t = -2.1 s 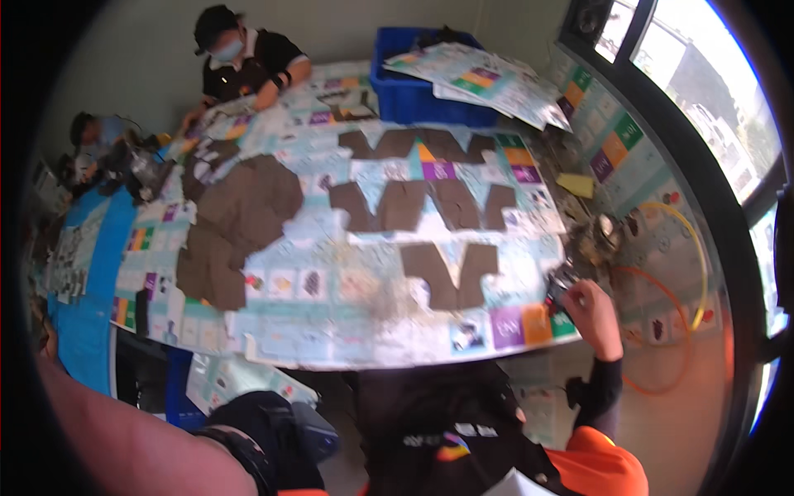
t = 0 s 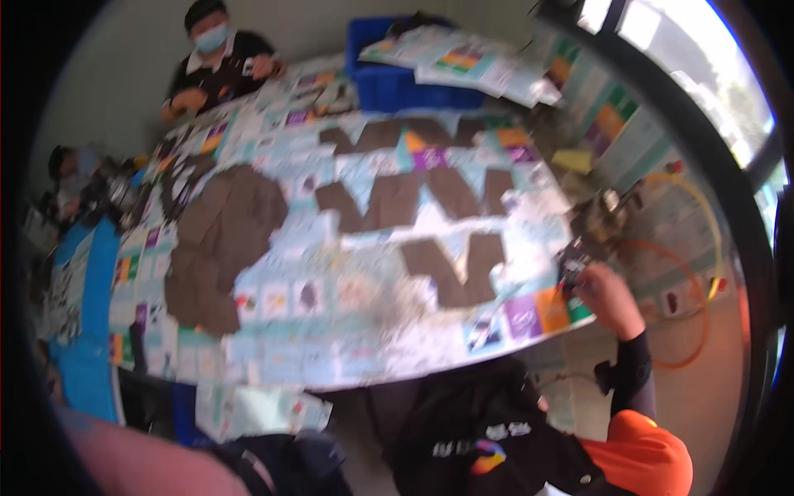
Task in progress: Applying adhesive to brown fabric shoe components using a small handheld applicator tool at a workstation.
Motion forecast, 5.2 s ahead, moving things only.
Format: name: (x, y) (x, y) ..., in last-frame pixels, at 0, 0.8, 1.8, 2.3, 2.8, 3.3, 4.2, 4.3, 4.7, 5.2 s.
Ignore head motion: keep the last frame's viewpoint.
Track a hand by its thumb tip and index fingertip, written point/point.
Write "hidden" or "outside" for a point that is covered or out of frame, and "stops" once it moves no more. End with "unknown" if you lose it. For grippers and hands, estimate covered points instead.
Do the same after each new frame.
black adhesive spray gun: (573, 267) (561, 255) (550, 239) (464, 212) (458, 209) (451, 218) (462, 232) (465, 236) (475, 250) (483, 271)
left hand: (220, 445)/(186, 396) (139, 454)/(105, 419) (350, 324)/(350, 319) (346, 324)/(346, 317) (343, 318)/(345, 312) stops
right hand: (572, 288)/(575, 276) (563, 276)/(565, 249) (565, 259)/(553, 237) (490, 227)/(481, 222) (472, 227)/(466, 221) (469, 231)/(465, 224) (480, 244)/(475, 241) (485, 249)/(478, 245) (495, 263)/(483, 255) (505, 283)/(487, 261)

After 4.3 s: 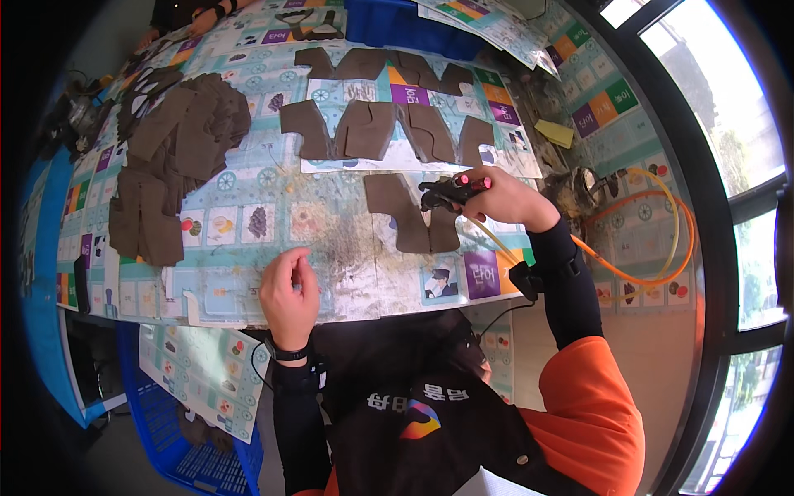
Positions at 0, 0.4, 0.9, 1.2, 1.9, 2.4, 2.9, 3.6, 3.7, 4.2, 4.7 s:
black adhesive spray gun: (449, 192) (457, 209) (461, 232) (466, 234) (477, 191) (479, 195) (472, 239) (531, 241) (536, 240) (550, 248) (550, 248)
brown V-shaped fabric piece: (414, 222) (414, 222) (414, 222) (414, 222) (414, 222) (414, 222) (414, 222) (414, 222) (415, 219) (405, 226) (490, 185)
left hand: (301, 261)/(304, 252) (301, 262)/(303, 252) (300, 262)/(303, 252) (302, 263)/(304, 254) (300, 264)/(302, 255) (299, 264)/(302, 255) (299, 260)/(301, 252) (371, 190)/(365, 166) (365, 192)/(358, 168) (344, 171)/(327, 195) (445, 158)/(446, 137)
right hand: (468, 209)/(459, 204) (476, 226)/(462, 215) (482, 249)/(465, 223) (483, 250)/(469, 229) (483, 211)/(478, 201) (486, 215)/(482, 210) (486, 261)/(474, 240) (527, 266)/(539, 237) (529, 270)/(541, 236) (499, 273)/(505, 257) (496, 275)/(502, 262)

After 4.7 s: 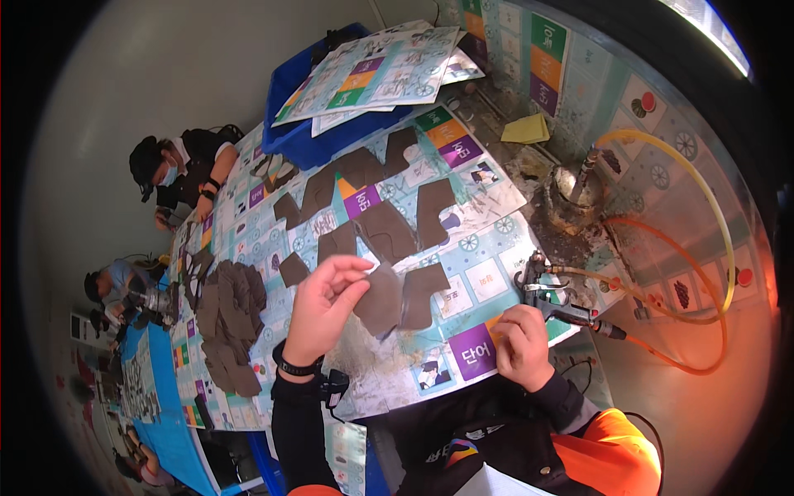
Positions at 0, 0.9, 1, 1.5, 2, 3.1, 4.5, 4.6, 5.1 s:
brown V-shaped fabric piece: (397, 301) (434, 147) (432, 146) (428, 140) stops
brown V-shaped fabric piece: hidden hidden hidden hidden hidden (242, 411) (411, 319) (398, 323) (398, 323)
left hand: (367, 284)/(365, 260) (408, 131)/(402, 124) (406, 132)/(400, 126) (375, 181)/(373, 169) (247, 418)/(239, 417) (246, 393)/(247, 396) (380, 299)/(369, 290) (369, 328)/(359, 320) (278, 387)/(273, 361)
right hand: (507, 337)/(502, 328) (503, 340)/(501, 332) (503, 342)/(499, 334) (505, 338)/(502, 333) (526, 315)/(519, 310) (492, 340)/(481, 337) (476, 264)/(478, 232) (511, 270)/(507, 245) (545, 293)/(536, 256)

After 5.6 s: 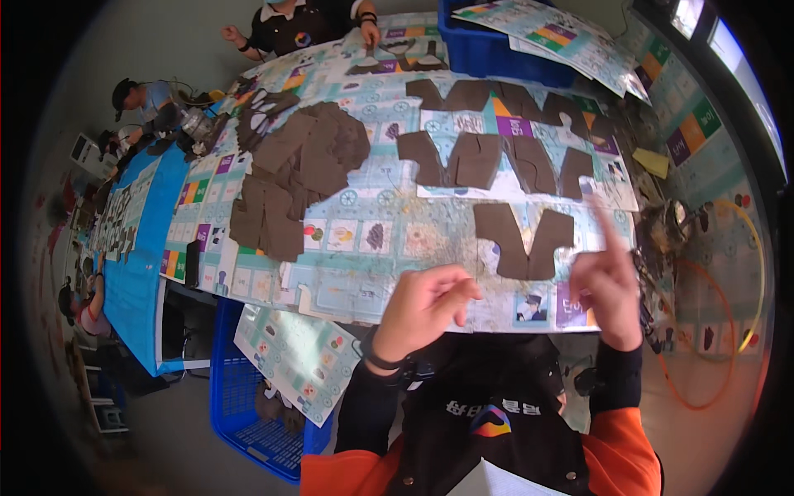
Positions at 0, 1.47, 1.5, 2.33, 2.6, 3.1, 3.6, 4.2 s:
black adhesive spray gun: hidden (567, 214) (563, 212) (535, 199) (537, 207) (545, 223) (552, 246) (556, 264)
left hand: (473, 285)/(470, 286) (423, 283)/(419, 285) stops
right hand: (572, 294)/(581, 223) (587, 237)/(571, 224) (582, 233)/(567, 223) (550, 220)/(547, 213) (555, 230)/(550, 222) (567, 246)/(561, 240) (571, 268)/(561, 257) (575, 285)/(567, 274)

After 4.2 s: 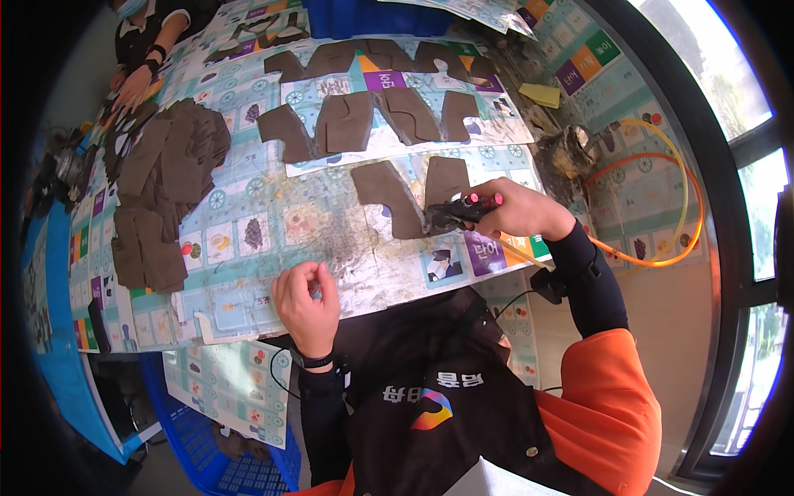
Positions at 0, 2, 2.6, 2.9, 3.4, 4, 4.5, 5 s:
black adhesive spray gun: (459, 211) (518, 205) (535, 200) (538, 210) stops
brown V-shaped fabric piece: (411, 208) (411, 208) (413, 198) (532, 61) (474, 120) (488, 114) stops
left hand: (320, 265)/(317, 269) (330, 219)/(321, 205) (374, 170)/(361, 161) (494, 34)/(479, 25) (450, 102)/(438, 91) (379, 155)/(369, 142) (274, 263)/(281, 294) (282, 259)/(278, 277)
right hand: (486, 228)/(474, 218) (528, 230)/(515, 207) (511, 235)/(519, 211) (521, 242)/(524, 225) (514, 237)/(519, 224) (518, 235)/(519, 224) (497, 231)/(495, 225) (530, 342)/(510, 310)

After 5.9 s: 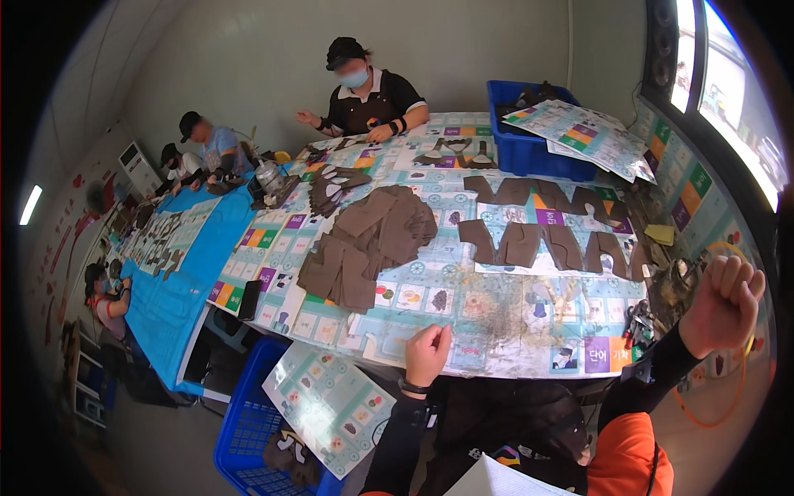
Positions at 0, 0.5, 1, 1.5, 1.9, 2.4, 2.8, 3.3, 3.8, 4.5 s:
brown V-shaped fabric piece: (599, 205) (599, 205) (599, 205) (599, 205) (599, 205) (596, 205) (597, 205) (594, 206) (581, 216) (253, 231)
brown V-shaped fabric piece: (615, 250) (615, 250) (615, 250) (615, 250) (615, 250) (614, 250) (614, 253) (614, 251) (606, 281) (302, 247)
colorful printed picture board: (550, 226) (550, 226) (550, 226) (550, 226) (548, 231) (545, 228) (547, 226) (541, 227) (513, 260) (245, 300)
left hand: (447, 327)/(439, 340) (448, 329)/(440, 341) (442, 327)/(435, 340) (354, 113)/(396, 160) (457, 259)/(442, 265) (461, 259)/(457, 264) (466, 246)/(471, 251) (456, 254)/(451, 248) (404, 330)/(400, 317) (237, 396)/(232, 392)
right hand: (740, 289)/(740, 305) (534, 298)/(564, 289) (592, 344)/(602, 354) (603, 350)/(611, 359) (604, 356)/(611, 365) (606, 353)/(612, 362) (606, 351)/(613, 361) (601, 350)/(609, 361) (610, 348)/(614, 355) (620, 337)/(625, 337)

